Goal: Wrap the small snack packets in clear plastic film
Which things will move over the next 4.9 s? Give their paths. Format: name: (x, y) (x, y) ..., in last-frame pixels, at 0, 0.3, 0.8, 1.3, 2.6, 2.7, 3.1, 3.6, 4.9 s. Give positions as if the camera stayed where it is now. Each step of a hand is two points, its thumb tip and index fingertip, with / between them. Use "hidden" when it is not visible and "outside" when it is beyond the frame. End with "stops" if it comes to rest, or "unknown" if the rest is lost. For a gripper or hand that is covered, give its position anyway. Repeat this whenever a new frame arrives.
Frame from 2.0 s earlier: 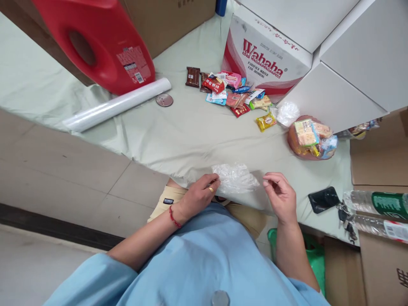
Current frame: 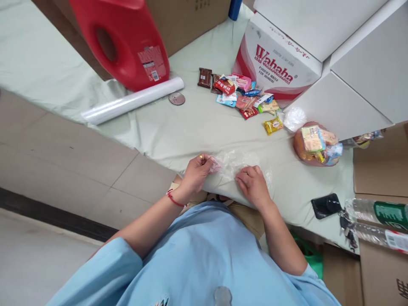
clear plastic film sheet: (235, 168) (231, 164) (235, 168) (240, 161) (247, 165) (248, 165) (247, 167) (248, 161) (240, 164)
pink snack packet: (245, 102) (245, 102) (245, 102) (245, 102) (245, 102) (245, 102) (245, 102) (245, 102) (257, 125)
left hand: (217, 158)/(211, 162) (206, 150)/(214, 156) (224, 150)/(218, 142) (217, 147)/(216, 142) (223, 168)/(230, 147) (226, 165)/(231, 147) (222, 167)/(229, 145) (231, 144)/(233, 141) (228, 150)/(230, 137)
right hand: (236, 178)/(233, 176) (238, 172)/(239, 176) (254, 157)/(254, 161) (270, 156)/(271, 161) (282, 167)/(280, 168) (285, 168)/(284, 168) (284, 180)/(279, 177) (217, 174)/(209, 167) (268, 128)/(273, 133)

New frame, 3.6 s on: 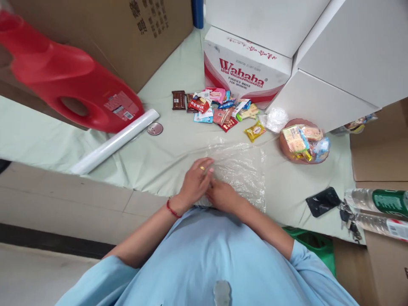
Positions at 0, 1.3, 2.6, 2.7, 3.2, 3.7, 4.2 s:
clear plastic film sheet: (235, 174) (227, 179) stops
pink snack packet: (222, 116) (235, 139) (231, 175) (231, 175) (231, 175) hidden hidden
light blue snack packet: (203, 116) (203, 116) (203, 116) (201, 123) (227, 139) (231, 172) (232, 174)
left hand: (209, 167)/(213, 160) (212, 169)/(213, 154) (213, 169)/(213, 155) (213, 169)/(213, 155) (212, 169)/(212, 154) (212, 169)/(213, 153) (208, 168)/(208, 152)
right hand: (205, 194)/(198, 188) (245, 142)/(252, 144) (215, 140)/(215, 138) (204, 133)/(208, 125) (236, 140)/(234, 141) (231, 182)/(230, 167) (232, 183)/(232, 168)

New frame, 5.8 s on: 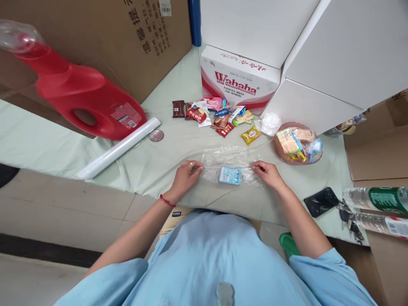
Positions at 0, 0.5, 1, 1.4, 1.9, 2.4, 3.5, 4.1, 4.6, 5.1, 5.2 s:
clear plastic film sheet: (228, 169) (231, 168) (233, 170) (230, 172) (231, 172) (234, 172) (221, 171) (231, 176) (244, 181) (298, 130) (293, 128)
pink snack packet: hidden hidden hidden hidden hidden hidden hidden (229, 178) (244, 182) hidden hidden
light blue snack packet: (229, 176) (229, 176) (232, 175) (229, 171) (230, 172) (232, 170) (221, 170) (231, 167) (243, 173) hidden hidden
left hand: (201, 168)/(202, 168) (198, 170)/(202, 166) (221, 180)/(228, 174) (217, 178)/(225, 177) (216, 167)/(211, 163) (232, 180)/(236, 176) (218, 197)/(227, 188) (208, 185)/(209, 174) (225, 189)/(226, 182) (200, 184)/(205, 181) (199, 184)/(205, 181)
right hand: (252, 167)/(250, 168) (258, 160)/(256, 162) (236, 155)/(237, 155) (230, 183)/(224, 180) (229, 186)/(217, 179) (233, 188)/(226, 181) (216, 172)/(223, 169) (238, 172)/(236, 171) (256, 178)/(250, 169) (298, 124)/(300, 120) (296, 126)/(298, 123)

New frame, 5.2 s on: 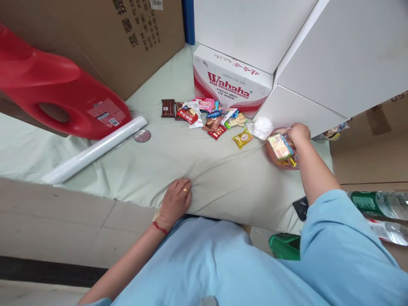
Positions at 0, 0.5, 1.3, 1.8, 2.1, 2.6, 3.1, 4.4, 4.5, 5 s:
clear plastic film sheet: hidden hidden hidden hidden hidden (260, 128) (246, 172) (220, 186) (222, 187) (226, 198)
left hand: (189, 189)/(195, 185) (188, 190)/(196, 186) (188, 191)/(196, 186) (188, 191)/(196, 186) (188, 191)/(196, 186) (188, 191)/(196, 187) (195, 187)/(199, 184) (209, 184)/(207, 186) (212, 186)/(210, 187) (199, 177)/(195, 179)
right hand: (288, 131)/(290, 129) (285, 132)/(291, 131) (284, 131)/(282, 125) (287, 141)/(283, 139) (289, 140)/(285, 140) (264, 127)/(262, 127) (242, 179)/(246, 175) (244, 185)/(245, 182) (234, 192)/(237, 183) (239, 188)/(240, 189)

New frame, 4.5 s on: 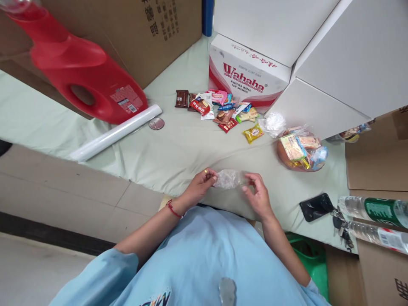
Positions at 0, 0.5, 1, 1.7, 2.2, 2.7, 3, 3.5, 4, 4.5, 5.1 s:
clear plastic film sheet: (228, 178) (232, 190) (239, 182) (240, 185) (235, 176) (233, 174) (235, 177) (224, 182) (235, 184) (227, 182) (228, 176)
left hand: (219, 177)/(216, 178) (207, 167)/(203, 168) (222, 176)/(219, 180) (228, 174)/(224, 176) (199, 157)/(195, 161) (206, 160)/(201, 164) (209, 164)/(208, 162) (214, 174)/(202, 159) (220, 185)/(219, 178) (207, 161)/(201, 162) (207, 157)/(199, 155)
right hand: (241, 185)/(244, 176) (246, 181)/(246, 182) (255, 183)/(256, 180) (256, 184)/(256, 181) (270, 179)/(270, 178) (231, 192)/(236, 180) (229, 177)/(225, 176) (238, 174)/(239, 176) (254, 174)/(254, 174) (255, 174)/(255, 175) (250, 175)/(250, 178)

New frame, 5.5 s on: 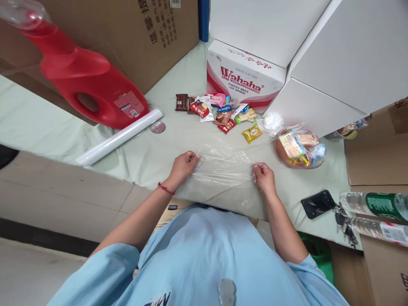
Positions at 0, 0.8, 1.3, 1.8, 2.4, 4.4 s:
brown snack packet: (222, 118) (222, 118) (222, 118) (231, 118) (223, 169) (223, 172)
left hand: (201, 158)/(197, 160) (209, 167)/(212, 154) (201, 166)/(205, 152) (201, 165)/(204, 152) (204, 168)/(204, 152) (203, 168)/(204, 152)
right hand: (253, 165)/(254, 168) (260, 171)/(260, 164) (234, 144)/(232, 141) (235, 119)/(235, 122) (225, 176)/(223, 162) (241, 104)/(247, 109)

